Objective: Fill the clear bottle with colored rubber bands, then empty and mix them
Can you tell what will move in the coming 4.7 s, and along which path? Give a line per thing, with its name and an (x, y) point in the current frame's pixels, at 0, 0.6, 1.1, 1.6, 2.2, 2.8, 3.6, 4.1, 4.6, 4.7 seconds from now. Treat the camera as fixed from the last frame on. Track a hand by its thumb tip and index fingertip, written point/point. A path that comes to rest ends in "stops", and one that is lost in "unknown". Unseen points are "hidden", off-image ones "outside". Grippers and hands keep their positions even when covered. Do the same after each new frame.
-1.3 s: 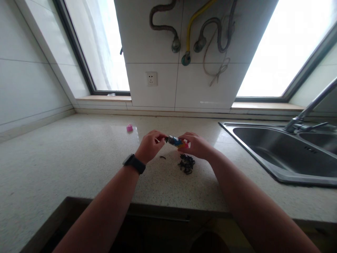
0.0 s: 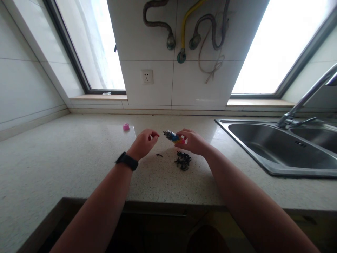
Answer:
bunch of black rubber bands: (183, 161) (183, 161) (182, 161) (183, 158) (161, 136) (161, 134) (161, 134) (163, 134) (166, 137) (166, 137)
left hand: (157, 137)/(159, 137) (171, 150)/(171, 150) (186, 172)/(184, 154) (181, 161)/(183, 159) (162, 138)/(164, 135) (160, 137)/(163, 132) (161, 136)/(163, 131) (162, 136)/(166, 132) (163, 142)/(169, 129) (164, 143)/(170, 129)

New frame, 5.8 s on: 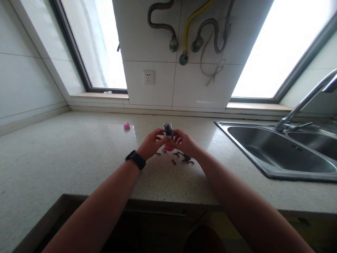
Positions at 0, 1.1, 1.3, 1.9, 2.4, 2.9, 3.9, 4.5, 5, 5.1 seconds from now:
clear bottle of colored rubber bands: (169, 138) (154, 129) (153, 128) (167, 140) (170, 144) (170, 146) (171, 145) (169, 142) stops
left hand: (170, 137)/(169, 134) (154, 125)/(154, 126) (153, 124)/(153, 126) (169, 138)/(169, 136) (171, 143)/(173, 139) (172, 143)/(174, 140) (173, 144)/(174, 140) (169, 143)/(170, 138) stops
right hand: (168, 144)/(169, 135) (158, 154)/(159, 149) (159, 154)/(158, 152) (180, 125)/(180, 124) (174, 131)/(172, 134) (167, 136)/(171, 140) (172, 130)/(174, 138) (188, 153)/(187, 149) (189, 161)/(185, 157) (189, 160)/(185, 158)

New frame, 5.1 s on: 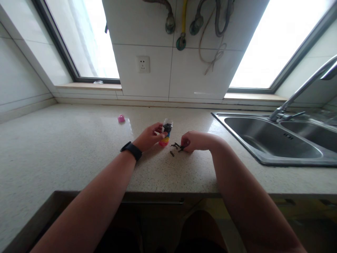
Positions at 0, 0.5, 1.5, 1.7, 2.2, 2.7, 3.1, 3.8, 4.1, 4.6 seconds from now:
small bunch of black rubber bands: (183, 147) (183, 140) (170, 124) (172, 123) (171, 125) hidden hidden hidden hidden hidden
right hand: (187, 151)/(183, 149) (186, 143)/(184, 143) (173, 122)/(172, 120) (175, 119)/(171, 120) (175, 122)/(171, 125) (175, 136)/(172, 133) (171, 137)/(170, 137) (178, 139)/(177, 139) (176, 142)/(179, 143) (177, 149)/(177, 147)

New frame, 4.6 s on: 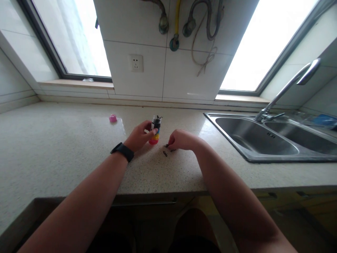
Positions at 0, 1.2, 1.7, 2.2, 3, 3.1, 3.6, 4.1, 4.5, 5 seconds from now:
clear bottle of colored rubber bands: (155, 131) (156, 132) (157, 132) (160, 134) stops
few black rubber bands: (167, 146) (163, 152) (163, 153) (174, 120) (165, 122) (165, 122) (165, 122) (164, 122) hidden hidden
left hand: (156, 130)/(156, 128) (158, 131)/(157, 128) (158, 131)/(158, 129) (161, 135)/(161, 131) stops
right hand: (170, 148)/(170, 147) (167, 153)/(167, 153) (166, 155)/(168, 155) (173, 124)/(174, 124) (167, 121)/(165, 121) (167, 120)/(165, 120) (169, 119)/(162, 117) (169, 122)/(162, 122) (168, 123)/(163, 126) (168, 122)/(164, 125)

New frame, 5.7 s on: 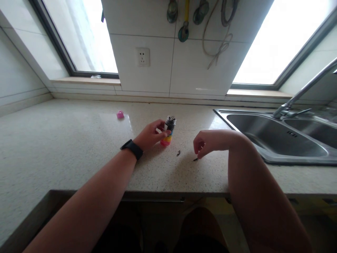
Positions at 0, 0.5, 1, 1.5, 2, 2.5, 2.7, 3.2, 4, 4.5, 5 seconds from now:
clear bottle of colored rubber bands: (168, 132) (168, 132) (168, 132) (172, 134) stops
left hand: (169, 133)/(169, 128) (170, 133)/(169, 128) (170, 133)/(170, 129) (174, 136)/(173, 130) (173, 135)/(174, 129) (174, 135)/(175, 130) (175, 136)/(175, 130) (177, 136)/(176, 131) (176, 133)/(177, 128) stops
right hand: (198, 158)/(197, 155) (181, 151)/(181, 150) (182, 147)/(180, 146) (179, 117)/(179, 117) (180, 120)/(175, 119) (180, 127)/(175, 126) (176, 129)/(175, 130) (169, 125)/(180, 136) (178, 112)/(179, 125) (181, 111)/(177, 123) (175, 118)/(175, 129)

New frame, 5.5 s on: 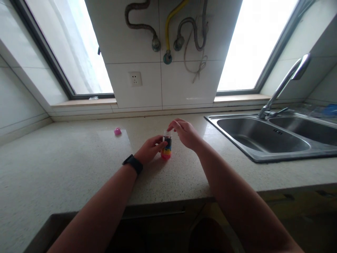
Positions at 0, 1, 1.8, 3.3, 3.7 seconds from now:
clear bottle of colored rubber bands: (166, 146) (163, 133) (161, 134) (163, 134) (164, 135)
pink bottle cap: (117, 131) hidden (119, 130) (154, 120) (155, 119)
left hand: (167, 143)/(170, 142) (131, 130)/(130, 124) (121, 132)/(119, 129) (156, 123)/(156, 120) (156, 123)/(158, 120)
right hand: (173, 122)/(168, 130) (160, 141)/(161, 137) (159, 141)/(160, 137) (162, 141)/(163, 137) (163, 141)/(163, 137)

